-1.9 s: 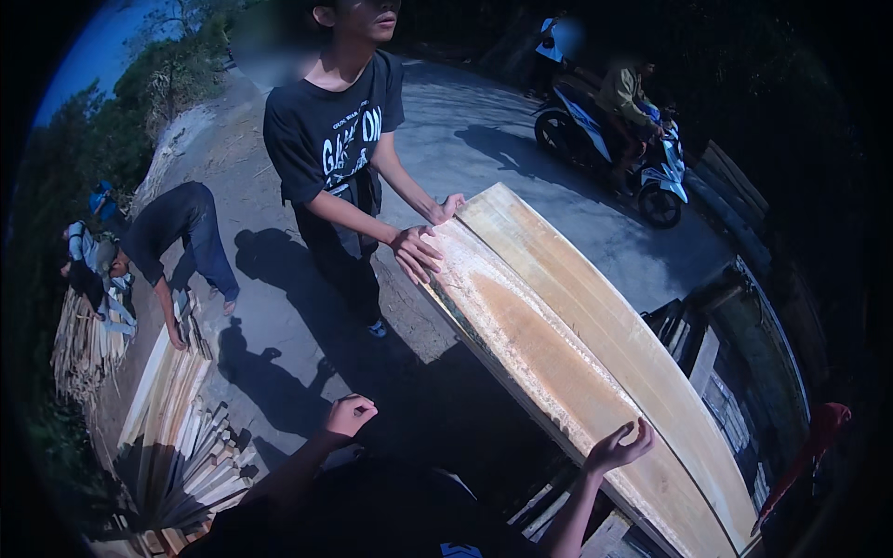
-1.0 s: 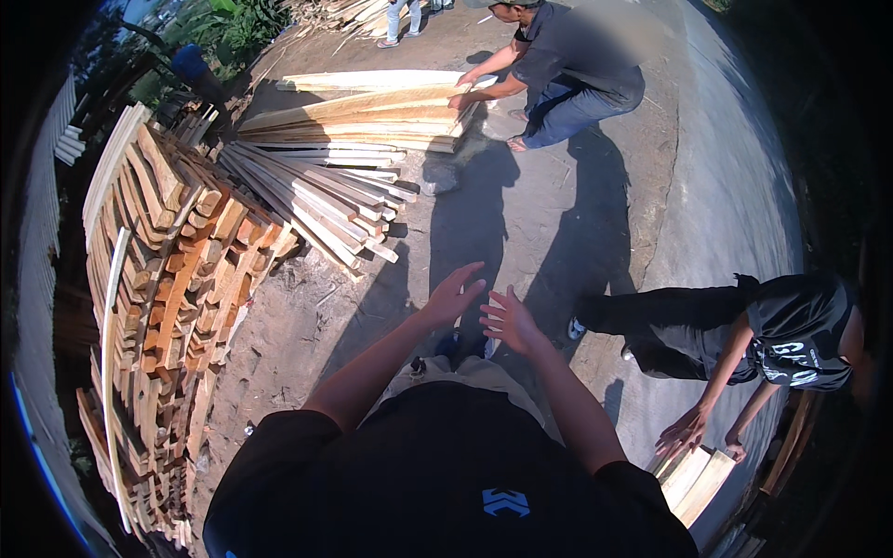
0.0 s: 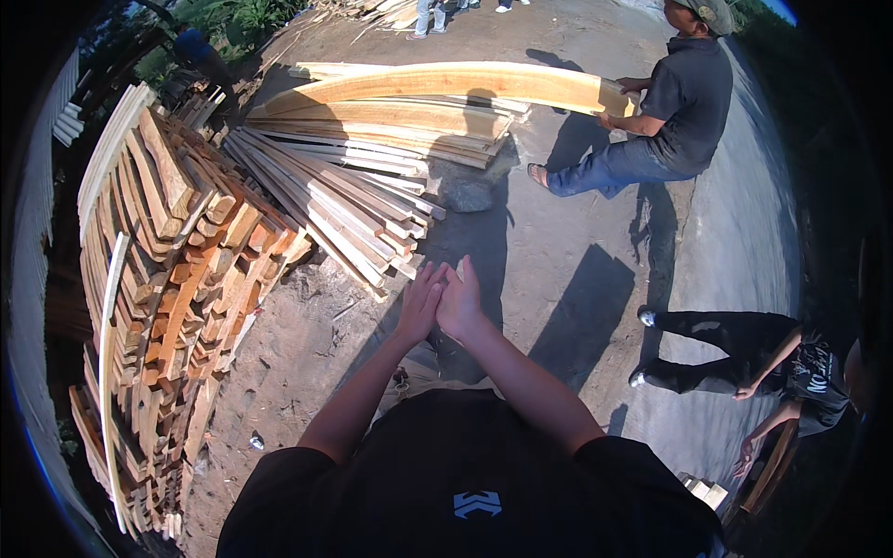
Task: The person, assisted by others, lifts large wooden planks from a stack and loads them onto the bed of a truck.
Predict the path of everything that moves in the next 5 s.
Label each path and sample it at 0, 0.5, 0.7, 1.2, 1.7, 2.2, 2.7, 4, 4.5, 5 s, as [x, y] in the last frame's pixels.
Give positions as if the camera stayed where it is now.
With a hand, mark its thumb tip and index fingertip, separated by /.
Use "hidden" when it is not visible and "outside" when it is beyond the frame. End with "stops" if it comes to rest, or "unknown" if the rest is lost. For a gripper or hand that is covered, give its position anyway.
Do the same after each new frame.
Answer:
left hand: [441, 289]/[440, 269] [482, 295]/[478, 292] [546, 315]/[537, 311] [691, 341]/[688, 339] [752, 311]/[748, 308] [767, 271]/[763, 272] [786, 234]/[784, 233] [748, 121]/[747, 122] [720, 87]/[721, 91] [680, 61]/[680, 63]
right hand: [467, 260]/[439, 262] [595, 425]/[602, 424] [644, 423]/[649, 421] [654, 409]/[647, 411] [694, 425]/[691, 426] [757, 361]/[757, 364] [797, 243]/[796, 249] [750, 125]/[750, 128] [708, 72]/[710, 76] [678, 43]/[677, 44]

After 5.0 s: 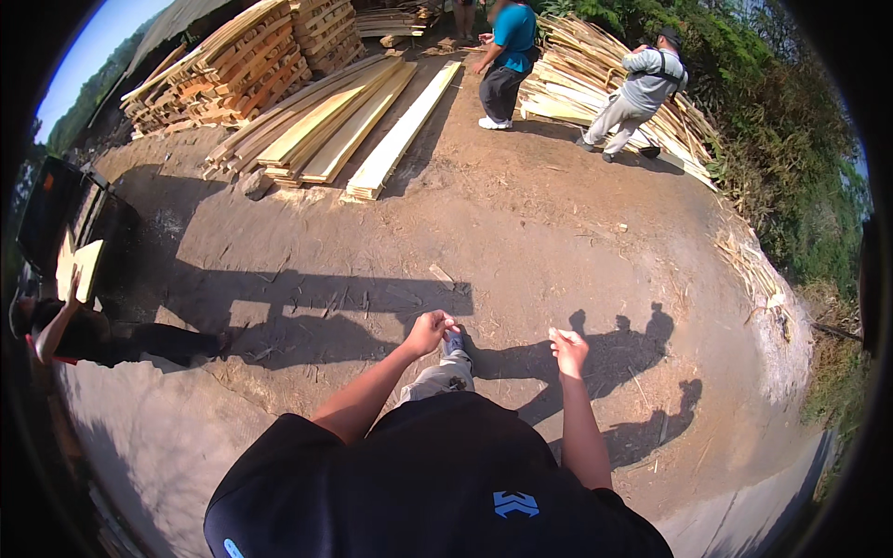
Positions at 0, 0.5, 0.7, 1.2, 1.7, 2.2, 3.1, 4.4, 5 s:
left hand: [452, 320]/[452, 325] [470, 201]/[465, 204] [503, 171]/[499, 165] [463, 111]/[459, 120] [487, 114]/[479, 112] [403, 151]/[401, 154] [334, 191]/[332, 200] [304, 170]/[309, 176] [317, 166]/[319, 174]
right hand: [553, 330]/[555, 331] [560, 247]/[568, 248] [510, 168]/[492, 183] unknown

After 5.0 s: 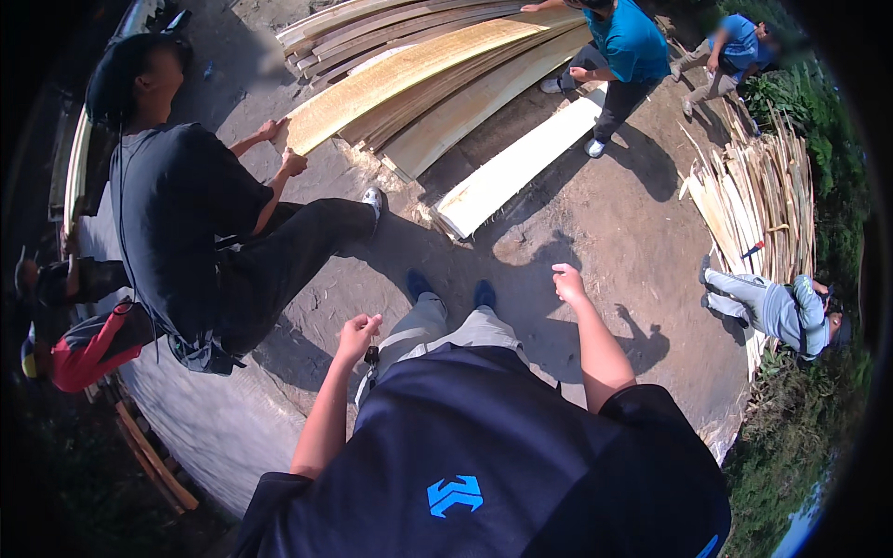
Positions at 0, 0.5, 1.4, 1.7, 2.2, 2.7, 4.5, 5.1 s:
long wide pale wooden plank: [412, 66] [412, 66] [412, 66] [412, 66] [283, 144] [232, 164] [274, 310] [185, 399]
left hand: [379, 318]/[376, 329] [393, 319]/[395, 314] [342, 298]/[339, 294] [325, 271]/[324, 268] [307, 230]/[314, 229] [322, 208]/[327, 198] [270, 336]/[270, 334] [244, 390]/[243, 387]
right hand: [556, 277]/[554, 266] [557, 297]/[556, 286] [495, 242]/[498, 243] [418, 155]/[431, 173] [386, 101]/[390, 104] [309, 183]/[323, 182] [439, 224]/[443, 228] [365, 263]/[372, 264]

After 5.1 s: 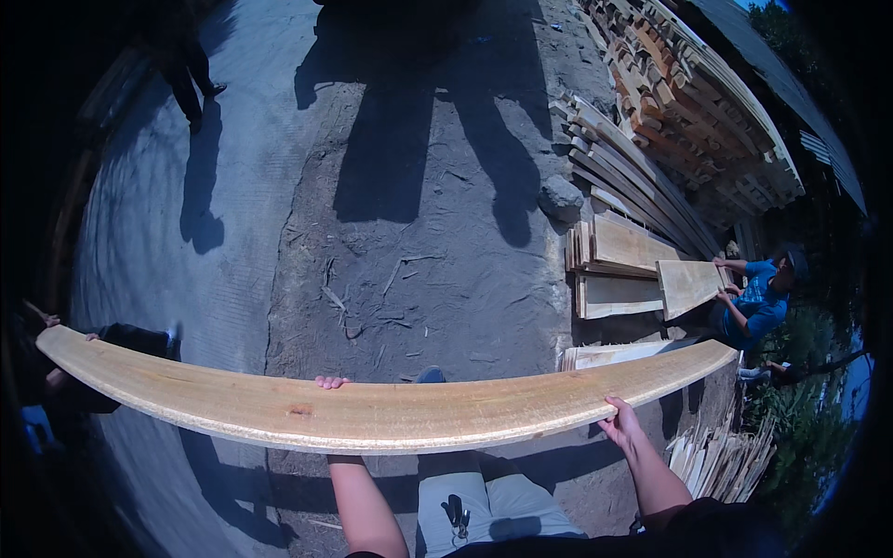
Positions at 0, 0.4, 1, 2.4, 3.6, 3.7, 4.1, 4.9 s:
long wide pale wooden plank: [384, 416] [269, 437] [147, 299] outside outside outside outside outside
left hand: [315, 387]/[322, 385] [288, 404]/[301, 384] [178, 330]/[192, 305] [178, 73]/[176, 83] outside outside outside outside
right hand: [612, 390]/[607, 391] [579, 423]/[576, 420] [374, 301]/[378, 317] outside outside outside outside outside

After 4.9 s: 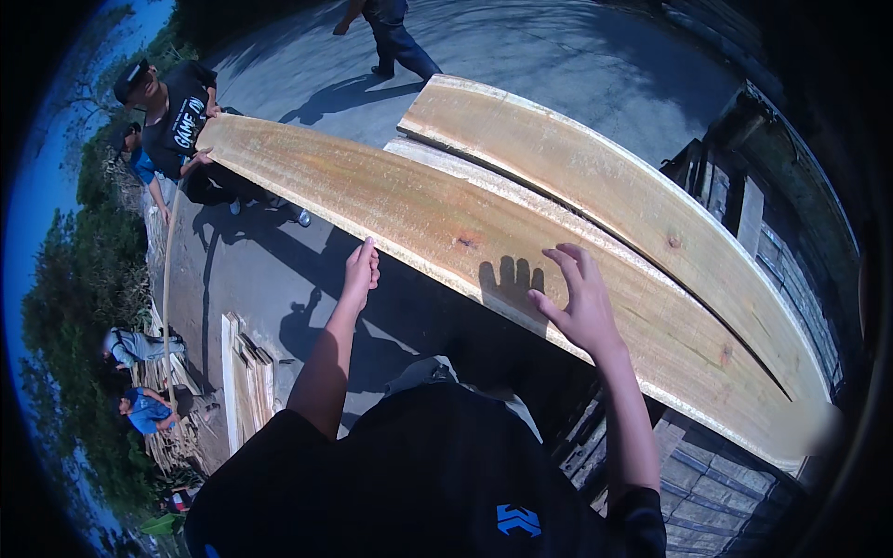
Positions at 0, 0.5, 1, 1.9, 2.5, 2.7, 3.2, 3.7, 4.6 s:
long wide pale wooden plank: [530, 265] [447, 221] [485, 218] [624, 296] [623, 286] [607, 257] [429, 219] [429, 219] hidden
left hand: [370, 238]/[375, 255] [376, 282]/[384, 295] [335, 237]/[349, 245] [338, 200]/[346, 219] [355, 251]/[361, 268] [357, 264]/[363, 269] [330, 295]/[334, 291] [257, 357]/[253, 352] [186, 339]/[191, 334]
right hand: [543, 294]/[558, 257] [387, 241]/[378, 201] [541, 308]/[532, 267] [465, 281]/[471, 235] [477, 283]/[477, 244] [475, 277]/[471, 238] [373, 269]/[358, 248] [262, 310]/[235, 293] [197, 333]/[206, 340]

